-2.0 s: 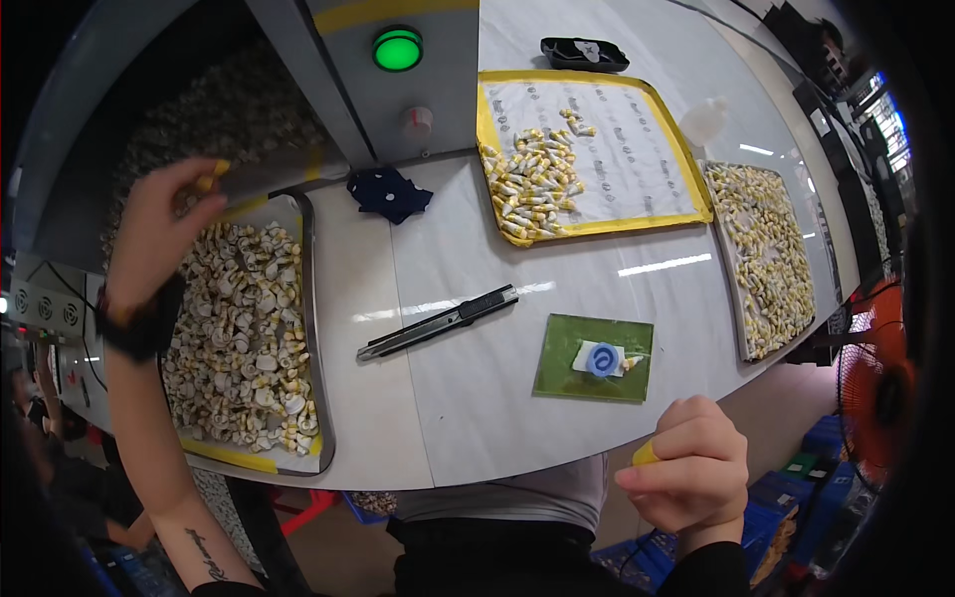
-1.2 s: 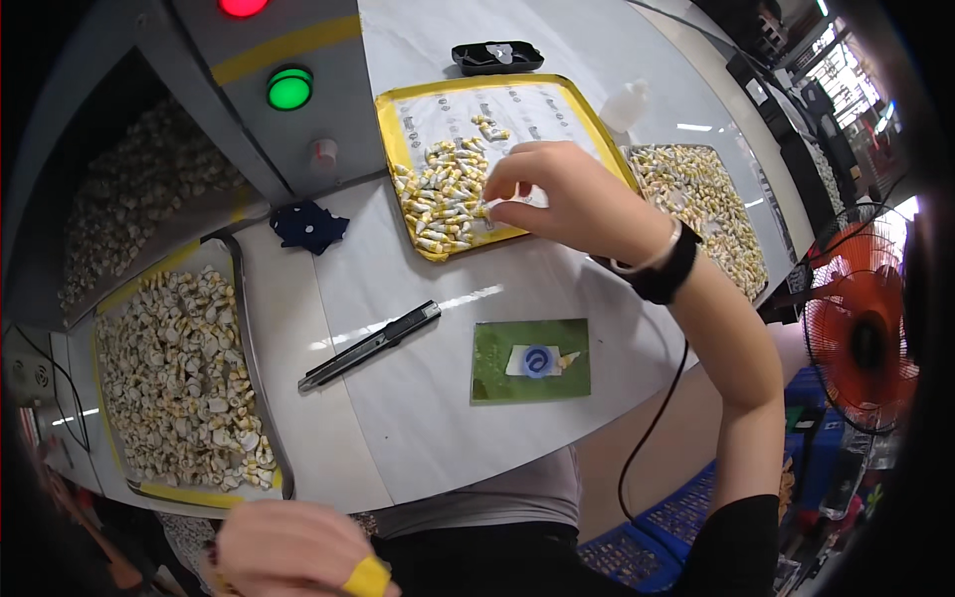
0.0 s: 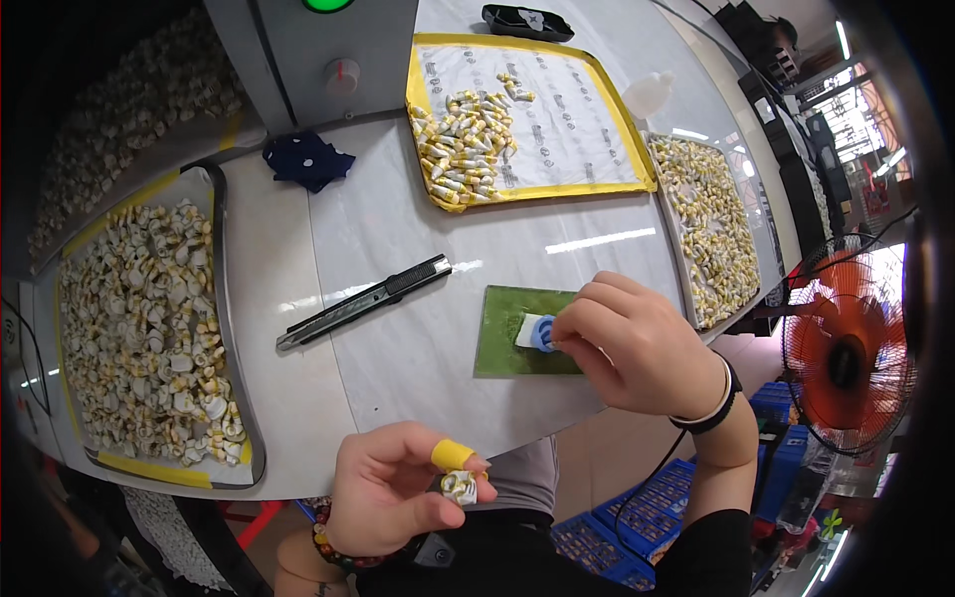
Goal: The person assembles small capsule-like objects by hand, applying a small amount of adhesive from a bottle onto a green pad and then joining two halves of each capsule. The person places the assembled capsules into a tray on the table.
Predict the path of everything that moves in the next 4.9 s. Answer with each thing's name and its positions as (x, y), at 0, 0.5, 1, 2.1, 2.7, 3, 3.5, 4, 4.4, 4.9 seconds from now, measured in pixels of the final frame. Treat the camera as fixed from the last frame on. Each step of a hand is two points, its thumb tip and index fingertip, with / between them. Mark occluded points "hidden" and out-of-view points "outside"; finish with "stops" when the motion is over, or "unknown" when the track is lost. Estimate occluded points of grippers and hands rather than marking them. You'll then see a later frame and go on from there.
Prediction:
white and yellow figurine body: (460, 487) (497, 476) (516, 495) (517, 502) (510, 490) (503, 490) (504, 487) (501, 502) (463, 510) (447, 499)
small capsule-like figurine limb: (562, 377) (547, 459) (536, 487) hidden (528, 492) (512, 485) (520, 491) (494, 508) (475, 520) (458, 509)
left hand: (450, 521)/(462, 460) (465, 479)/(500, 466) (488, 482)/(511, 488) (520, 513)/(494, 491) (510, 517)/(508, 472) (467, 488)/(502, 487) (493, 514)/(502, 477) (503, 528)/(507, 482) (461, 541)/(471, 482) (444, 532)/(457, 469)
right hand: (570, 343)/(568, 337) (572, 445)/(568, 443) (562, 495)/(551, 496) (535, 491)/(569, 497) (539, 485)/(543, 474) (537, 462)/(523, 452) (544, 493)/(534, 482) (563, 497)/(550, 499) (724, 234)/(725, 219) (700, 223)/(702, 217)

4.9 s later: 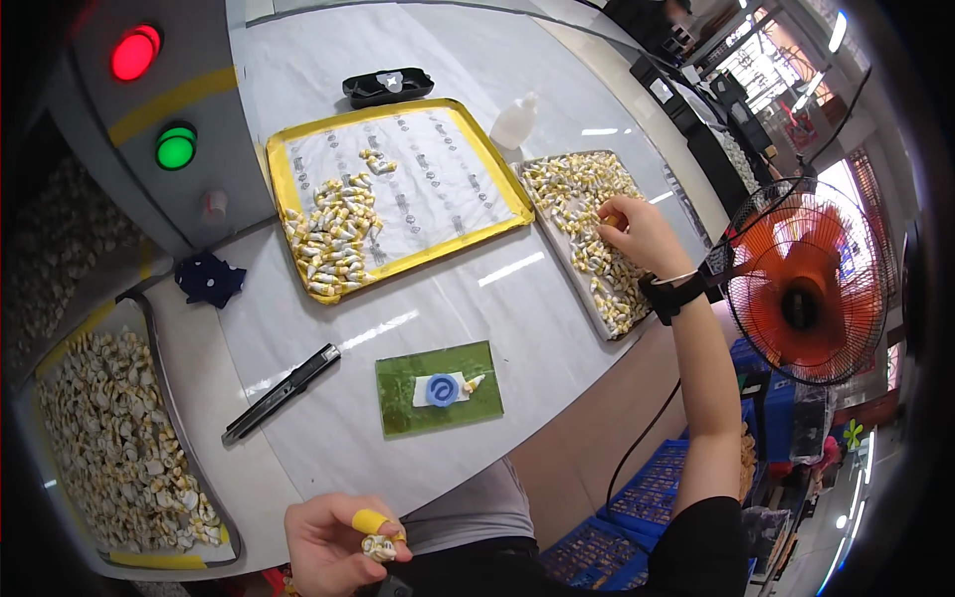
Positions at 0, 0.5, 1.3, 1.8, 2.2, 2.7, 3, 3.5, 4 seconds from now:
white and yellow figurine body: (378, 548) (363, 549) (388, 554) (424, 549) (432, 551) (437, 553) (432, 552) (411, 549) (412, 576)
small capsule-like figurine limb: (389, 555) (396, 557) (405, 561) (445, 554) (456, 555) (460, 558) (455, 562) (423, 560) (427, 584)
small capsule-like figurine limb: hidden (606, 220) (545, 358) (434, 532) (431, 536) (436, 539) (440, 543) (426, 538) hidden
left hand: (376, 574)/(385, 522) (361, 576)/(371, 523) (402, 578)/(382, 533) (442, 554)/(417, 523) (450, 556)/(423, 533) (455, 559)/(426, 534) (448, 549)/(419, 520) (420, 569)/(413, 523) (395, 572)/(382, 546)
right hand: (603, 229)/(605, 223) (609, 222)/(606, 214) (463, 398)/(456, 395) (453, 526)/(442, 521) (443, 533)/(453, 530) (442, 538)/(456, 532) (448, 544)/(445, 538) (450, 556)/(432, 544) (470, 559)/(459, 555)

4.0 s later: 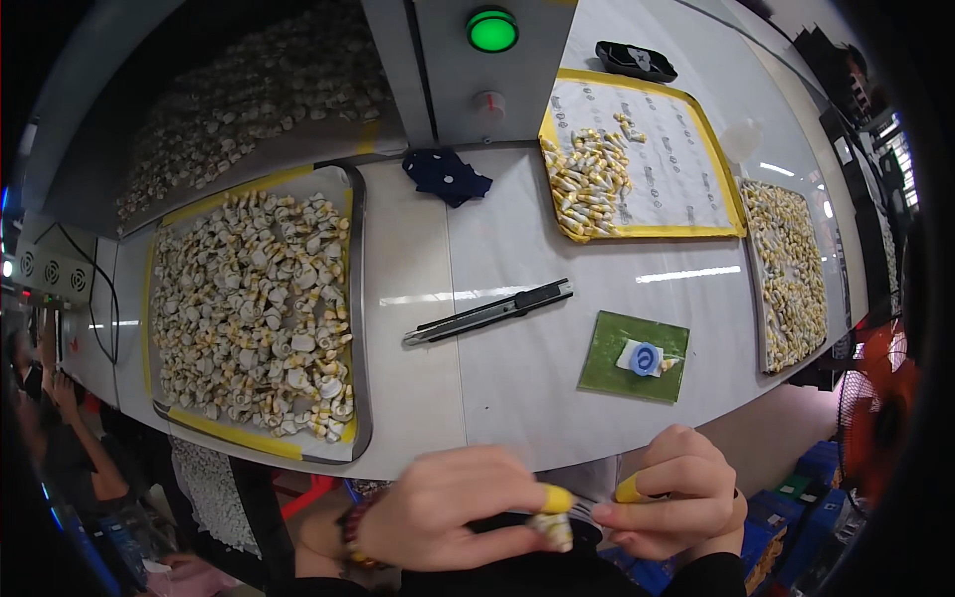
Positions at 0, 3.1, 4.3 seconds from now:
white and yellow figurine body: hidden (487, 576) (440, 524)
left hand: (532, 519)/(540, 489) (450, 595)/(483, 574) (429, 547)/(460, 501)
right hand: (603, 525)/(600, 518) (849, 184)/(844, 188) (653, 95)/(642, 81)

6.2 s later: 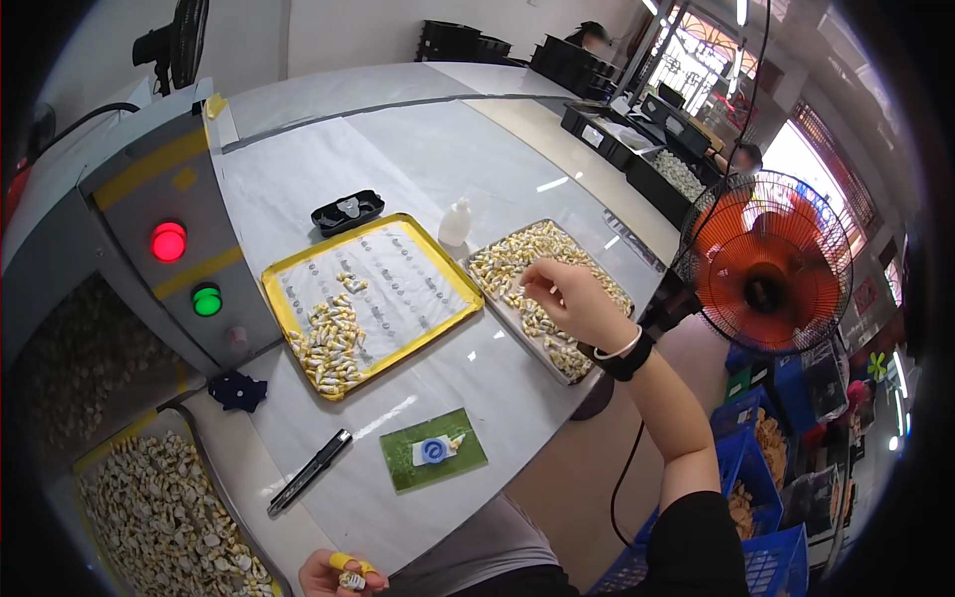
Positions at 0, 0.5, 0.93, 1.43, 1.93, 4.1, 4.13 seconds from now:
white and yellow figurine body: (352, 581) (369, 563) (374, 563) (400, 571) (426, 576) (375, 562) (376, 562)
small capsule-like figurine limb: (522, 288) (447, 451) (443, 492) (437, 548) (424, 562) hidden hidden
left hand: (350, 593)/(348, 558) (353, 580)/(375, 546) (363, 580)/(379, 549) (422, 578)/(395, 552) (445, 576)/(419, 557) (356, 572)/(379, 550) (358, 572)/(382, 550)
right hand: (530, 291)/(528, 286) (461, 455)/(455, 447) (460, 452)/(450, 449) (453, 541)/(440, 533) (433, 562)/(428, 558) (448, 446)/(435, 440) (453, 448)/(439, 442)

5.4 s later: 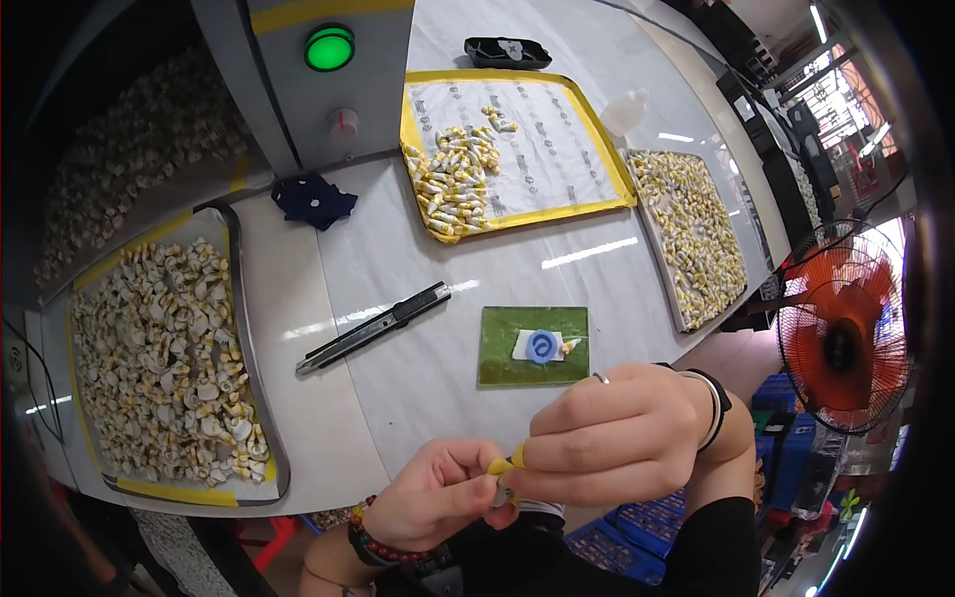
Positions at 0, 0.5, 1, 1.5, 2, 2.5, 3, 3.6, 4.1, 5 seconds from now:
white and yellow figurine body: hidden hidden hidden hidden hidden hidden hidden (438, 499) (435, 457) (454, 457)
small capsule-like figurine limb: hidden hidden hidden hidden hidden hidden hidden hidden (554, 312) (549, 356)
left hand: (481, 481)/(501, 488) (477, 480)/(499, 484) (496, 517)/(504, 481) (504, 524)/(502, 484) (146, 392)/(120, 353) (195, 162)/(190, 149) (194, 221)/(186, 204) (433, 496)/(463, 491) (407, 455)/(445, 440) (421, 459)/(475, 445)
right hand: (538, 472)/(528, 472) (537, 481)/(528, 464) (539, 492)/(527, 476) (534, 504)/(530, 497) (580, 478)/(584, 452) (615, 409)/(624, 392) (534, 182)/(510, 154) (505, 172)/(499, 164) (569, 312)/(566, 302) (579, 374)/(561, 357)

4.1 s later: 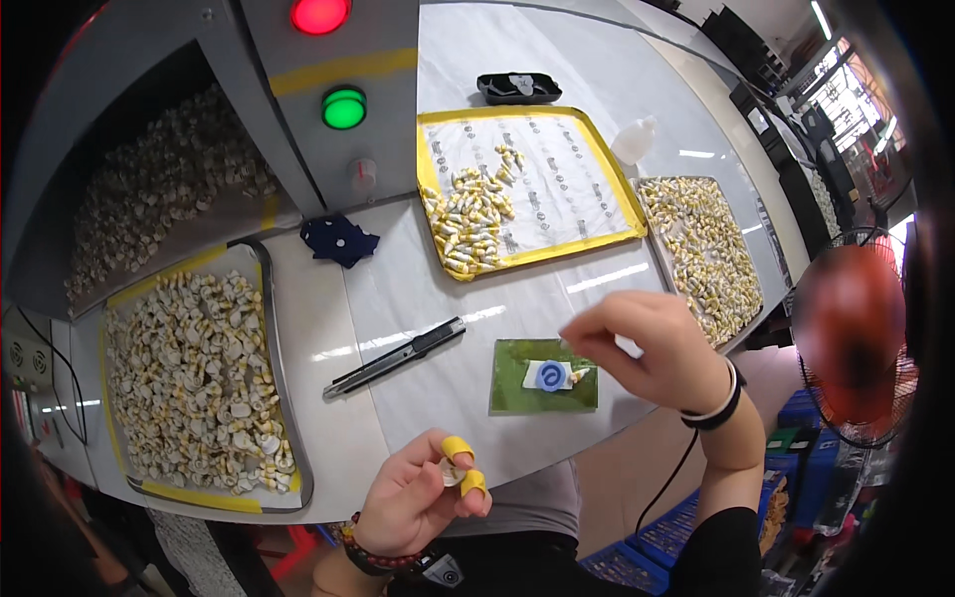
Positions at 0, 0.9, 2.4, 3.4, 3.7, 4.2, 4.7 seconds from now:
white and yellow figurine body: (449, 473) (467, 474) (524, 513) (531, 525) (527, 532) (499, 526) (486, 538)
small capsule-like figurine limb: (566, 343) (563, 384) (531, 501) (536, 511) (537, 514) (511, 532) (501, 549)
left hand: (424, 470)/(460, 459) (436, 474)/(488, 464) (502, 504)/(538, 504) (518, 510)/(544, 514) (507, 510)/(538, 522) (507, 553)/(530, 522) (481, 560)/(504, 519)
right hand: (581, 343)/(577, 334) (593, 401)/(575, 384) (553, 498)/(547, 484) (562, 504)/(547, 500) (561, 504)/(552, 491) (642, 471)/(630, 468) (695, 252)/(693, 243)

